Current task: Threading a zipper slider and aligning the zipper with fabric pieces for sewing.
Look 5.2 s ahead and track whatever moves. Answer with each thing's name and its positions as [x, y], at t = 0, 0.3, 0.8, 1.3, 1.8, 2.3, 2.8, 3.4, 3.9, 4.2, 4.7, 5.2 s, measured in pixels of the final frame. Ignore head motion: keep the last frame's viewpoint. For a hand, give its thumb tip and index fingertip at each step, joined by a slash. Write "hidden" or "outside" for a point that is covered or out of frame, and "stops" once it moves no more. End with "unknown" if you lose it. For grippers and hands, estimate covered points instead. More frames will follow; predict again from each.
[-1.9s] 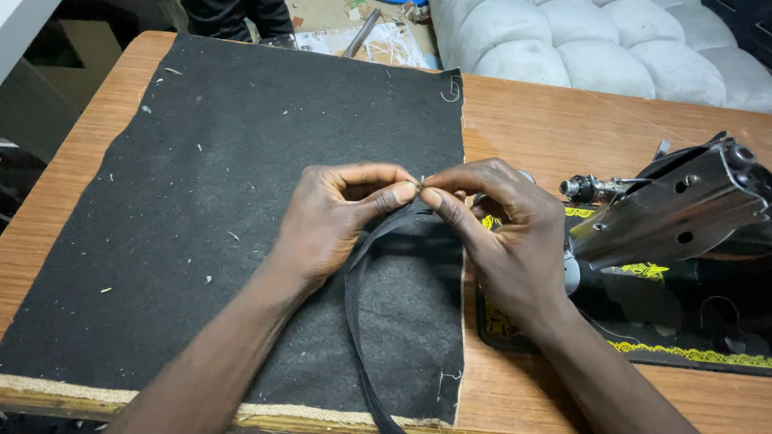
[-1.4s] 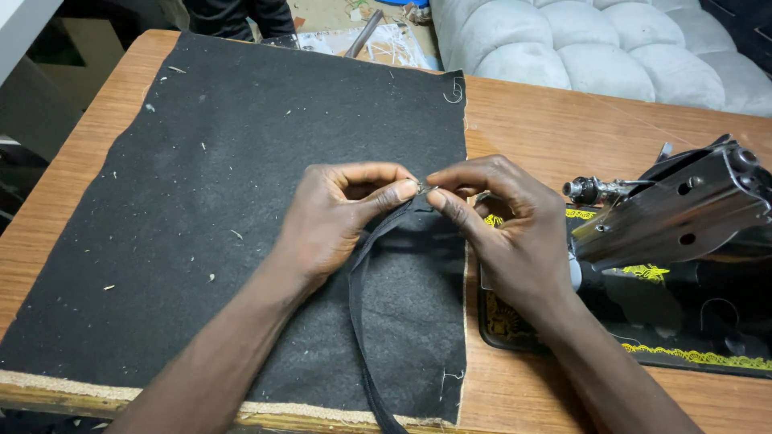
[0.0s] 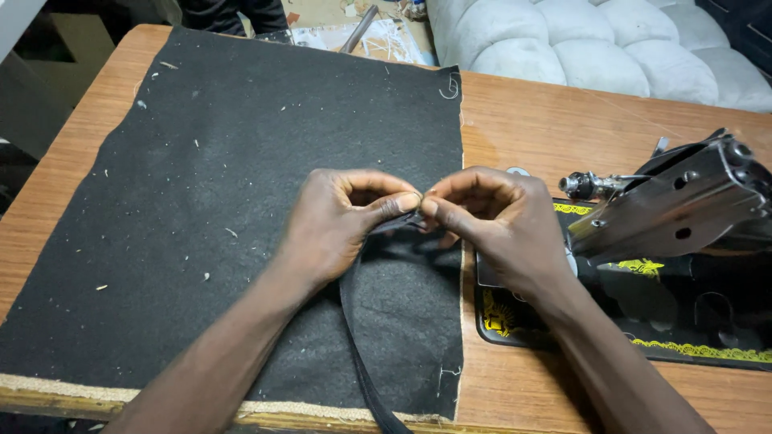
black zipper tape: [349, 311] [357, 303] [358, 306] [367, 289] [361, 297] [367, 292] [358, 304] [359, 300] [371, 293] [376, 293] [428, 291] [425, 290]
metal zipper slider: [421, 205] [422, 191] [421, 191] [430, 191] [425, 188] [417, 175] [428, 192] [418, 176] [418, 171] [409, 165] [416, 170] [418, 174]
left hand: [417, 205]/[417, 200] [415, 188]/[413, 185] [416, 186]/[412, 186] [417, 197]/[417, 182] [419, 199]/[421, 188] [411, 182]/[410, 173] [425, 200]/[423, 188] [420, 190]/[427, 184] [419, 187]/[421, 175] [411, 183]/[411, 172] [418, 185]/[420, 177] [420, 189]/[422, 181]
right hand: [426, 209]/[429, 206] [433, 192]/[427, 197] [430, 195]/[425, 199] [440, 184]/[435, 194] [433, 189]/[430, 186] [415, 207]/[424, 210] [443, 183]/[440, 169] [448, 172]/[449, 195] [431, 201]/[428, 191] [434, 197]/[429, 186] [459, 179]/[448, 175] [449, 185]/[442, 187]

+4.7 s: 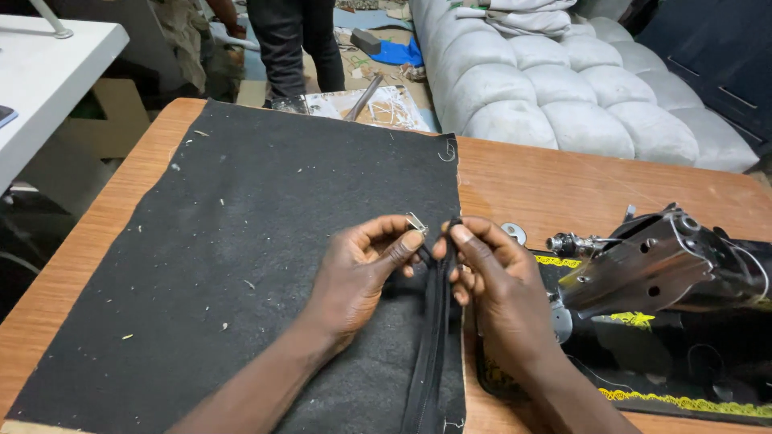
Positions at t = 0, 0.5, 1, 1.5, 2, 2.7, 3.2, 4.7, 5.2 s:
black zipper tape: [431, 338] [428, 337] [420, 339] [418, 342] [413, 343] [407, 345] [404, 340] [419, 326] [414, 332]
metal zipper slider: [419, 225] [420, 230] [423, 232] [424, 235] [425, 233] [431, 246] [428, 241] [424, 236] [423, 234]
right hand: [457, 235]/[447, 231] [447, 242]/[442, 242] [444, 245]/[438, 249] [442, 247]/[437, 243] [438, 247]/[433, 234] [440, 252]/[432, 248] [437, 246]/[433, 237] [445, 242]/[439, 239] [443, 245]/[429, 240]

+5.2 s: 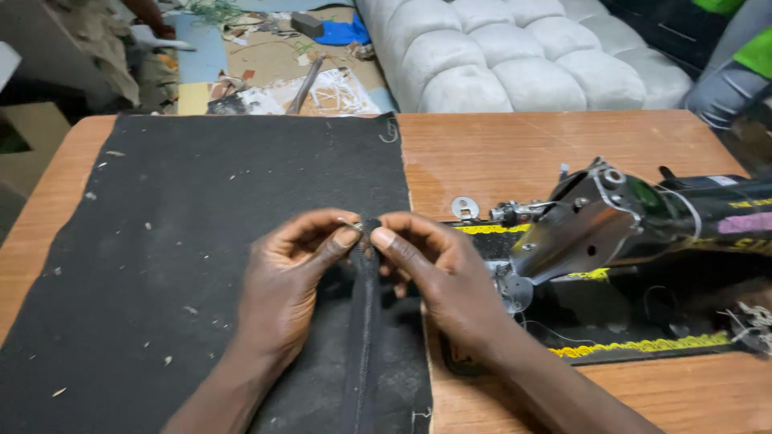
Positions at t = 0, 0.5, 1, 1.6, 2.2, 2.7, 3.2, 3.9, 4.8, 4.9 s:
black zipper tape: [363, 335] [363, 343] [358, 351] [359, 350] [354, 349] [355, 348] [351, 352] stops
left hand: [356, 237]/[354, 222] [355, 238]/[358, 222] [360, 244]/[364, 227] [359, 243]/[364, 226] [357, 241]/[360, 223] [352, 238]/[358, 222] [355, 239]/[360, 223] [361, 250]/[366, 233] [357, 242]/[358, 223] [356, 243]/[357, 222]
right hand: [379, 239]/[368, 235] [378, 238]/[370, 246] [382, 245]/[384, 259] [375, 245]/[379, 255] [379, 240]/[386, 246] [378, 237]/[371, 232] [372, 239]/[368, 247] [373, 245]/[375, 258] [371, 244]/[366, 239] [370, 244]/[365, 244]

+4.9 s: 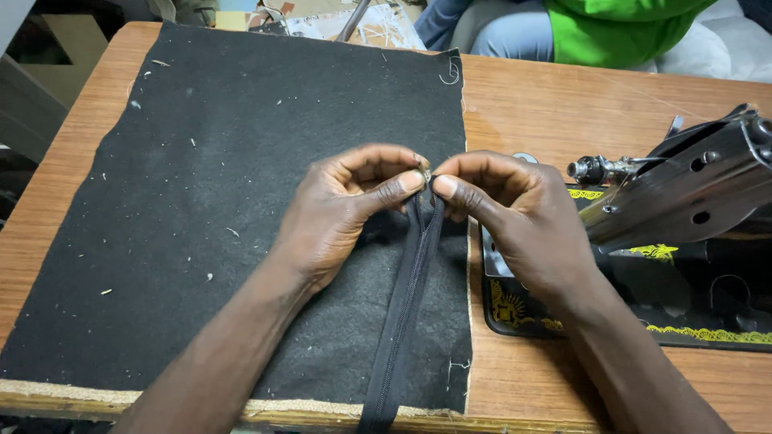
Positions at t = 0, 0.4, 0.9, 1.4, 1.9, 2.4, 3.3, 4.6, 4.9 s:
metal zipper slider: [427, 175] [428, 183] [427, 181] [424, 172] [425, 174] [429, 180] [425, 170] [423, 181] [421, 189]
left hand: [419, 186]/[420, 164] [422, 192]/[427, 178] [421, 192]/[424, 178] [417, 185]/[420, 167] [420, 186]/[423, 168] [424, 192]/[426, 177] [419, 186]/[421, 169] [419, 196]/[420, 175] [417, 199]/[422, 183]
right hand: [437, 188]/[428, 188] [437, 193]/[434, 203] [434, 191]/[426, 200] [432, 184]/[426, 183] [432, 183]/[427, 200] [435, 189]/[432, 208] [436, 181]/[423, 179] [431, 185]/[476, 166] [425, 191]/[469, 172]

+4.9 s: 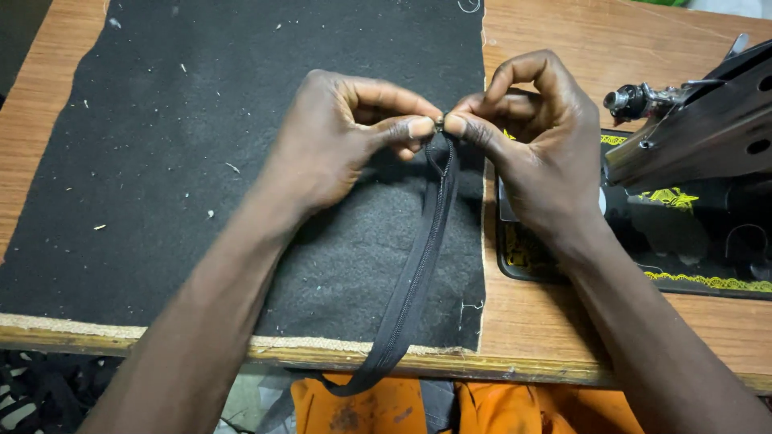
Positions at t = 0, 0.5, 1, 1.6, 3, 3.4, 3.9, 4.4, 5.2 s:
black zipper tape: [421, 259] [423, 260] [418, 270] [415, 274] [406, 262] [397, 260] [396, 262] [397, 265] [395, 270]
metal zipper slider: [440, 123] [432, 149] [431, 160] [432, 166] [414, 142] [416, 147] [409, 134] [406, 138] [414, 147]
left hand: [435, 135]/[440, 118] [437, 140]/[437, 132] [430, 144]/[433, 141] [427, 156]/[435, 142] [417, 127]/[410, 136] [413, 132]/[412, 136] [410, 127]/[412, 131] [413, 126]/[407, 132] [419, 135]/[419, 145]
right hand: [445, 124]/[497, 101] [443, 128]/[496, 112] [436, 140]/[495, 118] [437, 144]/[493, 121] [422, 149]/[421, 135] [414, 163]/[416, 139] [422, 141]/[416, 134] [434, 137]/[420, 138] [432, 144]/[419, 140]

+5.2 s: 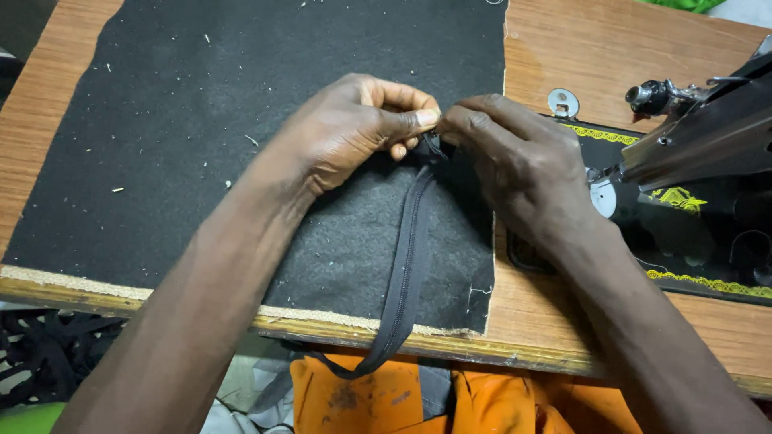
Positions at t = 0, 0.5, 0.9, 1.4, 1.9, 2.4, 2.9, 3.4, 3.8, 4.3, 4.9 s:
black zipper tape: [409, 251] [411, 242] [427, 242] [423, 243] [415, 226] [486, 230] [563, 274] outside outside outside [450, 396]
metal zipper slider: [437, 130] [456, 110] [475, 109] [468, 109] [433, 68] [419, 75] [500, 145] outside outside outside outside
left hand: [442, 119]/[441, 129] [451, 104]/[451, 99] [467, 104]/[466, 101] [468, 104]/[465, 112] [434, 69]/[428, 64] [420, 72]/[419, 75] [503, 144]/[490, 152] outside outside outside/[495, 424] [245, 237]/[253, 218]
right hand: [457, 127]/[443, 123] [452, 128]/[449, 112] [448, 124]/[453, 117] [454, 122]/[443, 111] [448, 126]/[435, 106] [442, 131]/[447, 143] [590, 316]/[562, 283] outside outside outside outside

